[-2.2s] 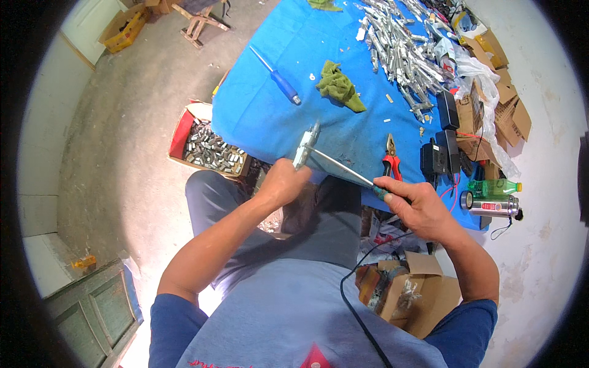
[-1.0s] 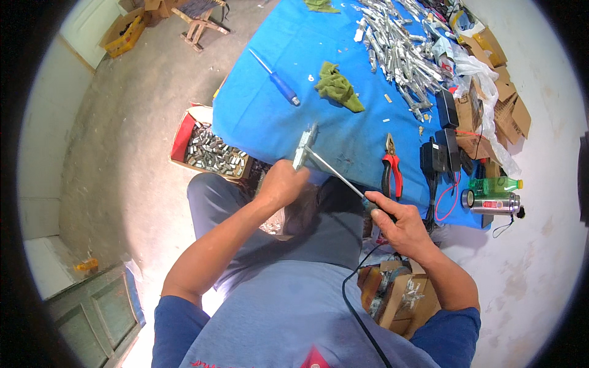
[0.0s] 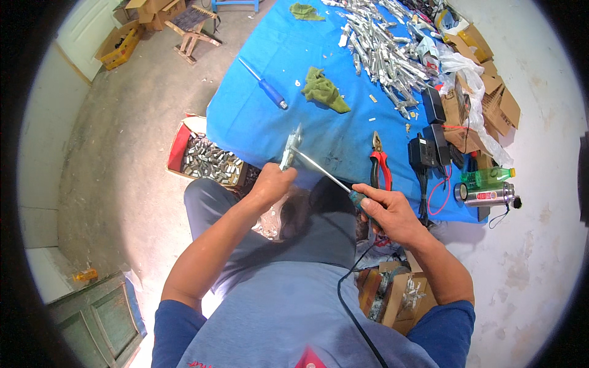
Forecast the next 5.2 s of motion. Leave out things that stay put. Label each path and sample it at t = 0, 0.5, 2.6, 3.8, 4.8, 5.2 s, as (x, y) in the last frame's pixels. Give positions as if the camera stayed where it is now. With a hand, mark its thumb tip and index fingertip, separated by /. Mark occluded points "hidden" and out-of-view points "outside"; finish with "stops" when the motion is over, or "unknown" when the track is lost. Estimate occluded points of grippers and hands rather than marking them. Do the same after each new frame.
green-handled screwdriver: (342, 186) (345, 174) (349, 166) (346, 168) (341, 167) (354, 180)
long silver metal component: (291, 149) (291, 148) (293, 150) (287, 145) (290, 144) (296, 160)
left hand: (292, 172)/(288, 186) (294, 171)/(286, 182) (300, 165)/(288, 184) (295, 158)/(283, 176) (294, 162)/(287, 183) (304, 180)/(292, 191)
right hand: (363, 202)/(353, 189) (367, 190)/(358, 175) (378, 177)/(365, 170) (366, 179)/(357, 168) (367, 191)/(354, 171) (377, 198)/(366, 185)

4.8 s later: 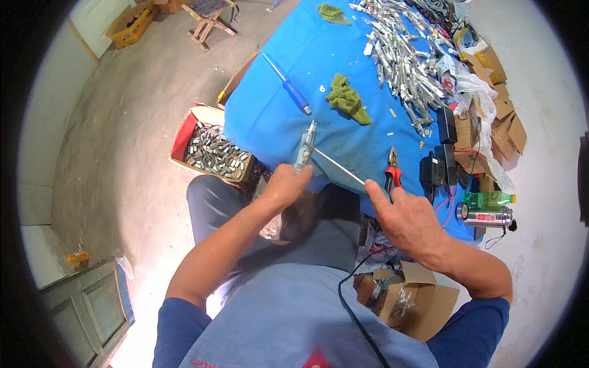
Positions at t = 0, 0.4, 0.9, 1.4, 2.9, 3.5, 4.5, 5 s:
green-handled screwdriver: (360, 180) (371, 194) (372, 182) (375, 175) (371, 177) (372, 184) stops
long silver metal component: (306, 148) (311, 166) (308, 156) (310, 160) (310, 157) stops
left hand: (309, 167)/(299, 187) (318, 187)/(303, 196) (314, 168)/(301, 187) stops
right hand: (382, 207)/(373, 186) (392, 215)/(382, 200) (395, 203)/(388, 184) (398, 185)/(389, 177) (398, 200)/(385, 181) (397, 207)/(391, 188) (393, 194)/(386, 185) (390, 204)/(385, 186)

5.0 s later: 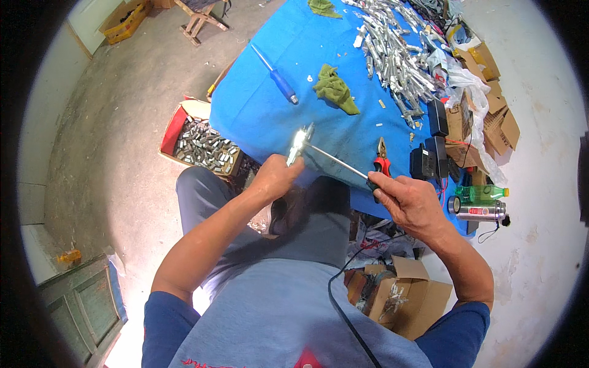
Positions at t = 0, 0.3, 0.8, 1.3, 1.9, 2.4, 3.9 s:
right hand: (379, 195)/(373, 176) (380, 192)/(372, 174) (381, 189)/(376, 177) (380, 193)/(373, 175) (387, 186)/(379, 169) (381, 177)/(371, 177) (383, 185)/(376, 170)

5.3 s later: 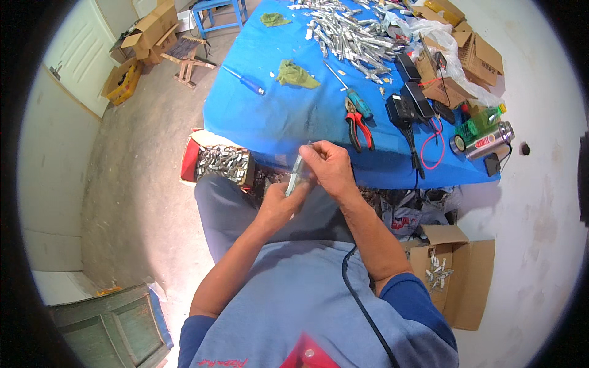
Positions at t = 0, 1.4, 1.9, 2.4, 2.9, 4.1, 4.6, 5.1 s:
long silver metal component: (296, 173) (298, 231) (277, 220) (281, 221) (281, 221) (320, 230) (318, 215) (314, 213)
thin silver metal strip: hidden (310, 223) (303, 232) (298, 236) (296, 233) (333, 226) (331, 215) (329, 216)
left hand: (307, 183)/(303, 200) (297, 201)/(314, 201) (268, 188)/(274, 202) (270, 189)/(277, 205) (265, 197)/(278, 215) (314, 234)/(311, 235) (322, 223)/(317, 230) (319, 222)/(319, 225)
right hand: (304, 149)/(305, 153) (324, 208)/(319, 213) (324, 239)/(322, 239) (292, 246)/(291, 233) (299, 239)/(304, 233) (346, 226)/(349, 223) (335, 215)/(337, 211) (331, 223)/(334, 219)

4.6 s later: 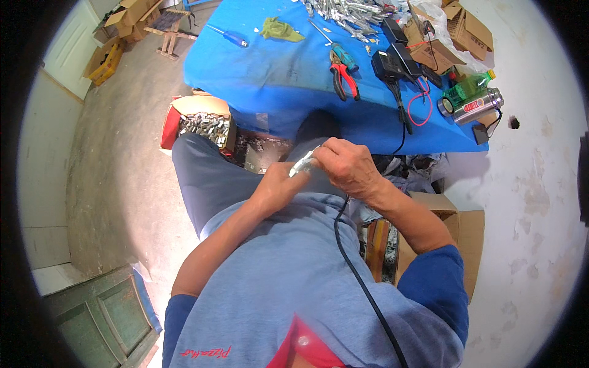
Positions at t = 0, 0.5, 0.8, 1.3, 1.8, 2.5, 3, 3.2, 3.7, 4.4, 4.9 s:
long silver metal component: (301, 165) (296, 164) (294, 161) (293, 160) (291, 161) (291, 180) (301, 181) (301, 178) (304, 184) (289, 170) (282, 178)
thin silver metal strip: (315, 163) (312, 165) (308, 160) (318, 187) (371, 169) hidden hidden hidden hidden hidden hidden
left hand: (306, 174)/(300, 183) (302, 172)/(302, 178) (299, 172)/(301, 181) (298, 168)/(300, 178) (297, 169)/(291, 185) (284, 153)/(295, 185) (298, 168)/(300, 192) (307, 184)/(299, 198) (315, 193)/(302, 196) (293, 176)/(280, 178) (289, 183)/(278, 185)
right hand: (319, 163)/(321, 158) (315, 173)/(318, 169) (314, 164)/(318, 161) (310, 178)/(312, 187) (373, 169)/(369, 164) (314, 173)/(308, 148) (315, 171)/(316, 170) (317, 174)/(322, 171) (317, 186)/(325, 176) (299, 172)/(308, 169) (293, 175)/(298, 172)

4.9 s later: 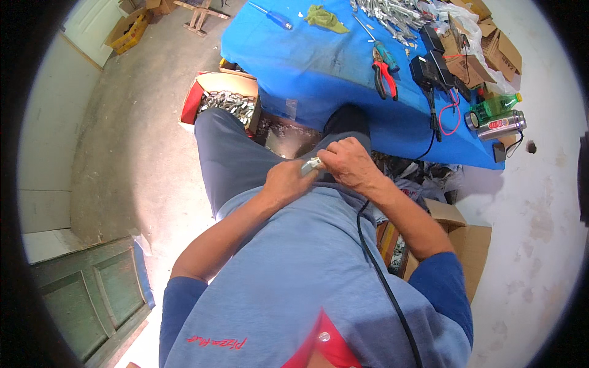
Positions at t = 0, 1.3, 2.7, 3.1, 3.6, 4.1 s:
long silver metal component: (311, 166) (292, 143) (291, 149) (295, 151) (302, 149) (301, 154)
small white and silver end piece: hidden (299, 138) (303, 141) (308, 132) (321, 130) (322, 140)
left hand: (317, 172)/(304, 173) (302, 143)/(302, 150) (303, 149)/(305, 155) (311, 152)/(307, 161) (310, 150)/(309, 157) (308, 153)/(302, 156)
right hand: (323, 164)/(328, 162) (304, 144)/(302, 143) (300, 149)/(299, 146) (304, 143)/(302, 138) (311, 137)/(310, 141) (311, 147)/(312, 146)

